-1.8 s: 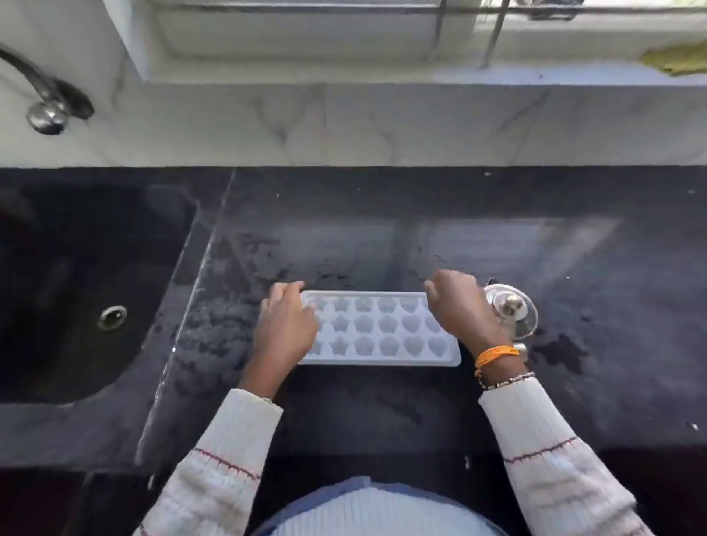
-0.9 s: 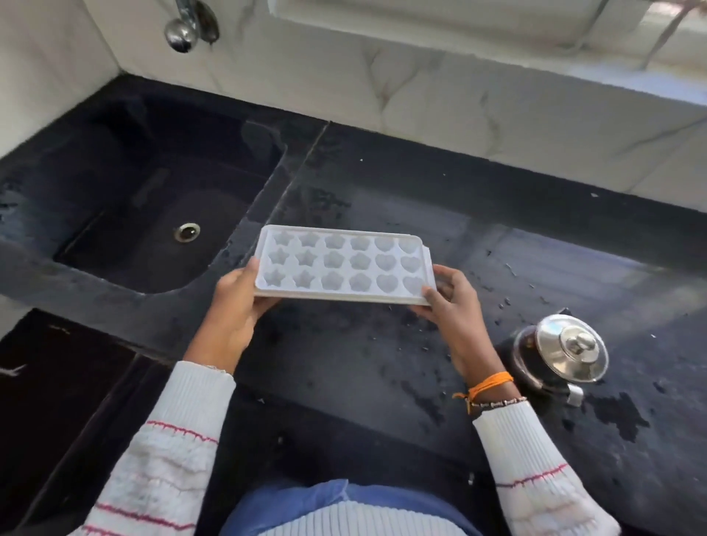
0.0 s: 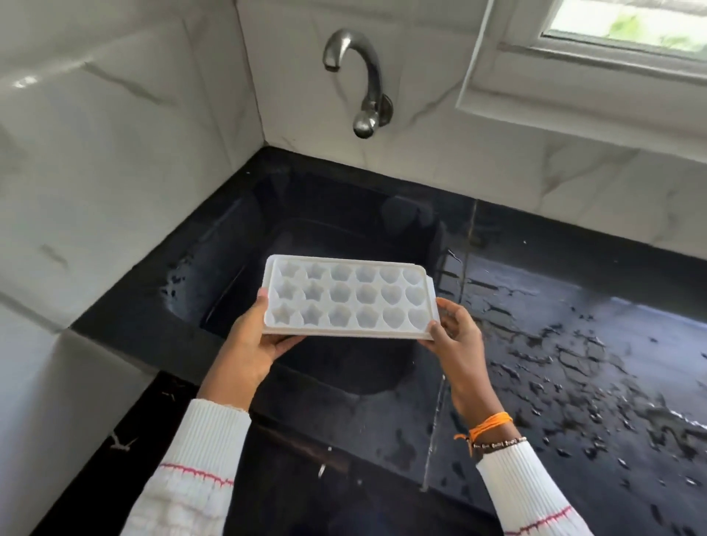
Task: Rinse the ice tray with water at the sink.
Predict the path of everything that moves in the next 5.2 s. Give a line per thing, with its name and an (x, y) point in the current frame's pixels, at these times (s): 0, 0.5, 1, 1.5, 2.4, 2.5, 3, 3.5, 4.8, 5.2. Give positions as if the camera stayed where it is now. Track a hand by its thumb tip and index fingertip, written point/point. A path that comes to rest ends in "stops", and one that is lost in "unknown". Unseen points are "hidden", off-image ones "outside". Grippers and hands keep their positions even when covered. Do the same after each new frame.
white plastic ice tray: (349, 297) (325, 246) (319, 209) (332, 200) (345, 200) (346, 204) (350, 192) (329, 190) (319, 180) (304, 178)
left hand: (269, 284)/(293, 286) (263, 238)/(274, 236) (266, 196)/(281, 199) (283, 185)/(296, 192) (295, 185)/(306, 192) (297, 185)/(309, 194) (306, 177)/(315, 182) (304, 181)/(313, 182) (312, 186)/(317, 180) (317, 184)/(315, 176)
right hand: (432, 321)/(434, 299) (398, 262)/(403, 246) (351, 118)/(362, 134) (353, 119)/(370, 127) (350, 136)/(372, 136) (342, 162)/(355, 154) (313, 180)/(316, 171) (305, 173)/(316, 175) (337, 166)/(340, 165) (335, 167)/(335, 157)

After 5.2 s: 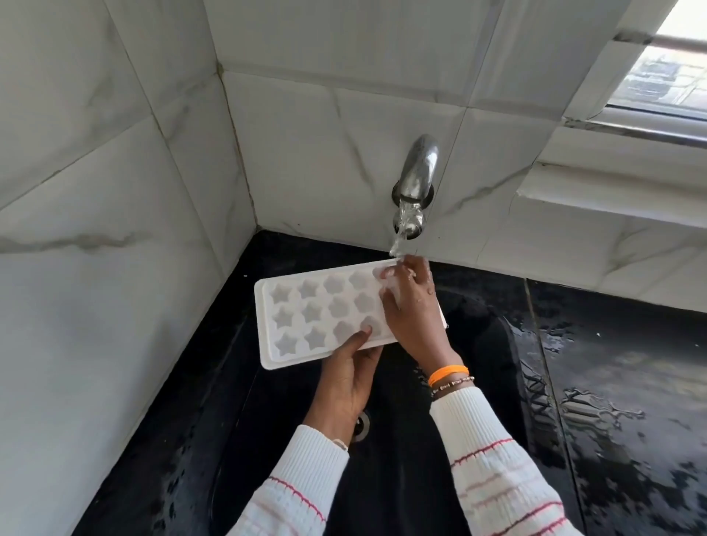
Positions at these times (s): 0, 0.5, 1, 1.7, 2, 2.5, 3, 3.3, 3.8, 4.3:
white plastic ice tray: (349, 313) (330, 307) (315, 316) (349, 292) (368, 288) (392, 286) (407, 296) (417, 290) (430, 291) (425, 286)
left hand: (373, 326)/(359, 302) (364, 329)/(347, 306) (367, 336)/(346, 307) (364, 318)/(372, 290) (381, 305)/(371, 279) (368, 291)/(385, 283) (356, 292)/(376, 289) (352, 285)/(383, 283) (345, 285)/(388, 281) (348, 284)/(393, 283)
right hand: (387, 290)/(383, 274) (371, 292)/(384, 272) (359, 306)/(372, 281) (383, 305)/(387, 300) (398, 301)/(406, 291) (414, 310)/(399, 279) (433, 317)/(403, 288) (417, 309)/(384, 279) (407, 306)/(376, 269) (393, 319)/(369, 300)

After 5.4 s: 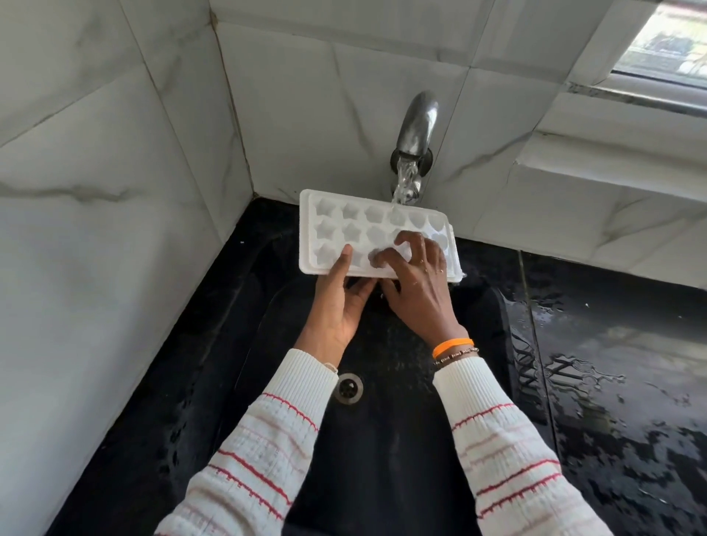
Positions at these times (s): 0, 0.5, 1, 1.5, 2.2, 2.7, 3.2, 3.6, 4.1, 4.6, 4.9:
white plastic ice tray: (380, 236) (353, 244) (334, 250) (325, 251) (380, 246) (384, 263) (406, 245) (366, 268) (403, 250) (379, 260) (383, 263)
left hand: (354, 248)/(353, 235) (338, 245)/(377, 247) (374, 269)/(365, 253) (370, 279)/(359, 252) (386, 281)/(380, 271) (427, 238)/(408, 194) (384, 258)/(365, 218) (434, 231)/(424, 189) (372, 270)/(360, 234) (404, 252)/(374, 227) (339, 246)/(364, 253)
right hand: (392, 277)/(379, 259) (379, 279)/(379, 259) (376, 286)/(379, 261) (379, 292)/(389, 267) (368, 271)/(371, 246) (426, 244)/(402, 234) (450, 244)/(436, 232) (405, 257)/(389, 247) (424, 263)/(425, 243) (394, 262)/(383, 247) (352, 286)/(347, 249)

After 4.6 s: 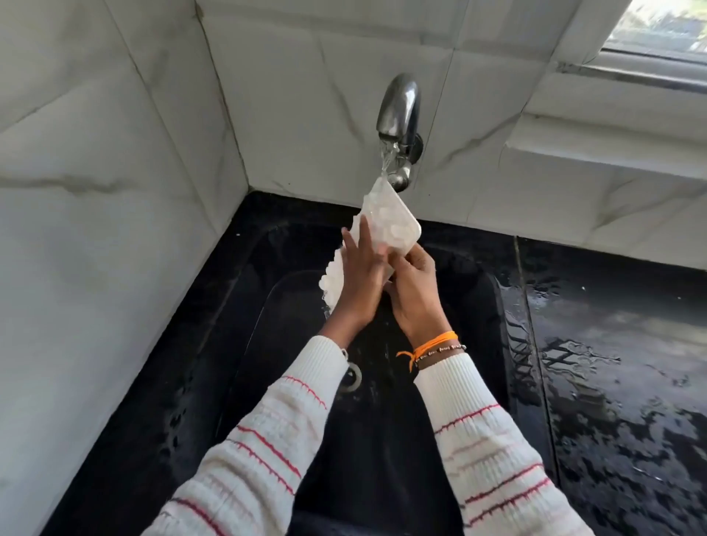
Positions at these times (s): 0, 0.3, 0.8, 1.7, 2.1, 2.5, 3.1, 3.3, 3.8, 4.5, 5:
white plastic ice tray: (368, 245) (373, 249) (384, 262) (346, 243) (364, 261) (338, 259) (367, 255) (368, 258) (357, 297) (354, 333) (346, 349)
left hand: (391, 235)/(363, 213) (329, 233)/(355, 240) (300, 262)/(339, 253) (285, 245)/(298, 231) (306, 247)/(328, 236) (350, 248)/(332, 213) (375, 282)/(375, 235) (373, 286)/(374, 240) (357, 322)/(395, 283) (368, 349)/(352, 292) (305, 388)/(280, 362)
right hand: (383, 247)/(372, 233) (343, 272)/(338, 236) (359, 250)/(384, 214) (360, 247)/(402, 229) (326, 264)/(324, 223) (373, 221)/(366, 219) (394, 163)/(396, 187) (393, 163)/(388, 183) (416, 298)/(386, 310) (414, 358)/(397, 364) (449, 368)/(433, 363)

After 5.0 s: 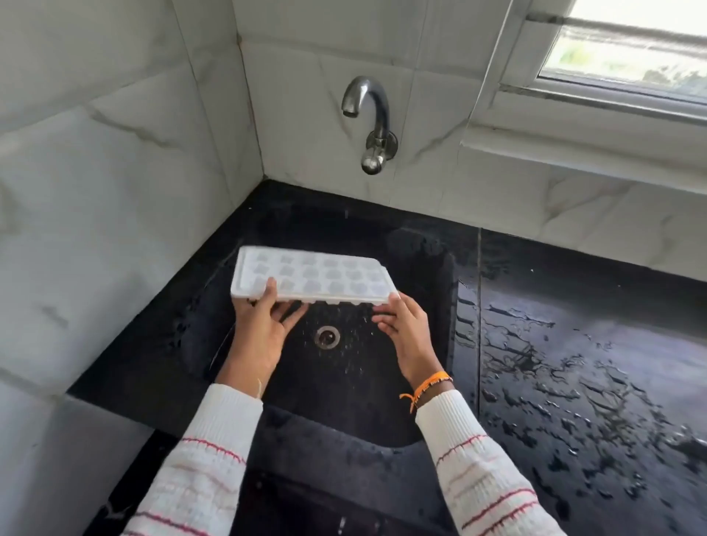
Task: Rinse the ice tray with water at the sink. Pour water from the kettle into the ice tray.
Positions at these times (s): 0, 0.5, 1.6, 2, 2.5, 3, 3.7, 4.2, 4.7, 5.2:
white plastic ice tray: (315, 276) (333, 328) (692, 484) (706, 490) stops
left hand: (276, 283)/(262, 271) (295, 308)/(288, 313) (628, 497)/(636, 468) (660, 518)/(649, 474) (651, 503)/(635, 464) (638, 495)/(598, 442) (655, 501)/(614, 448) (666, 506)/(621, 449) (663, 507)/(606, 436) (658, 511)/(601, 434)
right hand: (392, 297)/(381, 294) (409, 318)/(402, 326) outside outside outside outside outside outside outside outside

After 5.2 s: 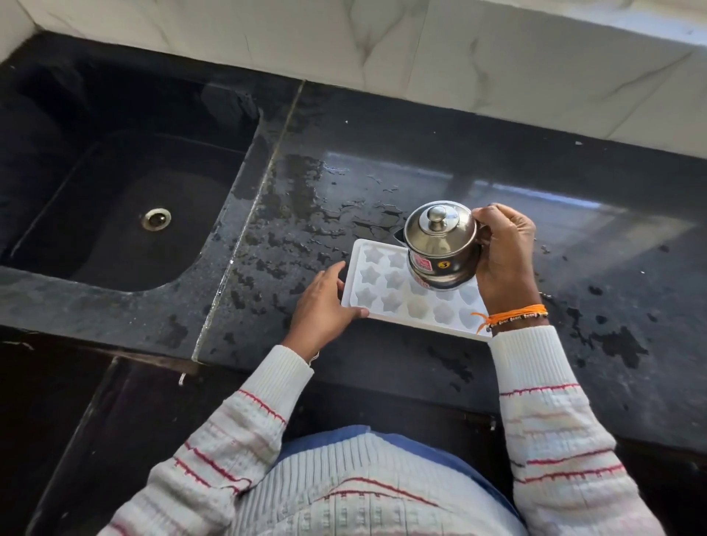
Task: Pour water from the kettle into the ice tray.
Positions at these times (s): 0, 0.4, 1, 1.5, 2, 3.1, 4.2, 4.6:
small steel kettle with lid: (442, 244) (439, 245) (437, 247) (436, 248) (435, 245) (460, 259) (458, 257) (474, 261)
left hand: (368, 311)/(343, 259) (368, 311)/(345, 256) (369, 311)/(343, 256) (368, 311)/(347, 258) (370, 310)/(342, 254) (381, 312)/(359, 249) (388, 308)/(366, 246) (394, 312)/(384, 257)
right hand: (471, 211)/(472, 225) (468, 206)/(464, 221) (464, 207)/(460, 220) (461, 208)/(459, 222) (469, 210)/(462, 223) (494, 222)/(486, 231) (496, 224)/(493, 234) (514, 229)/(515, 239)

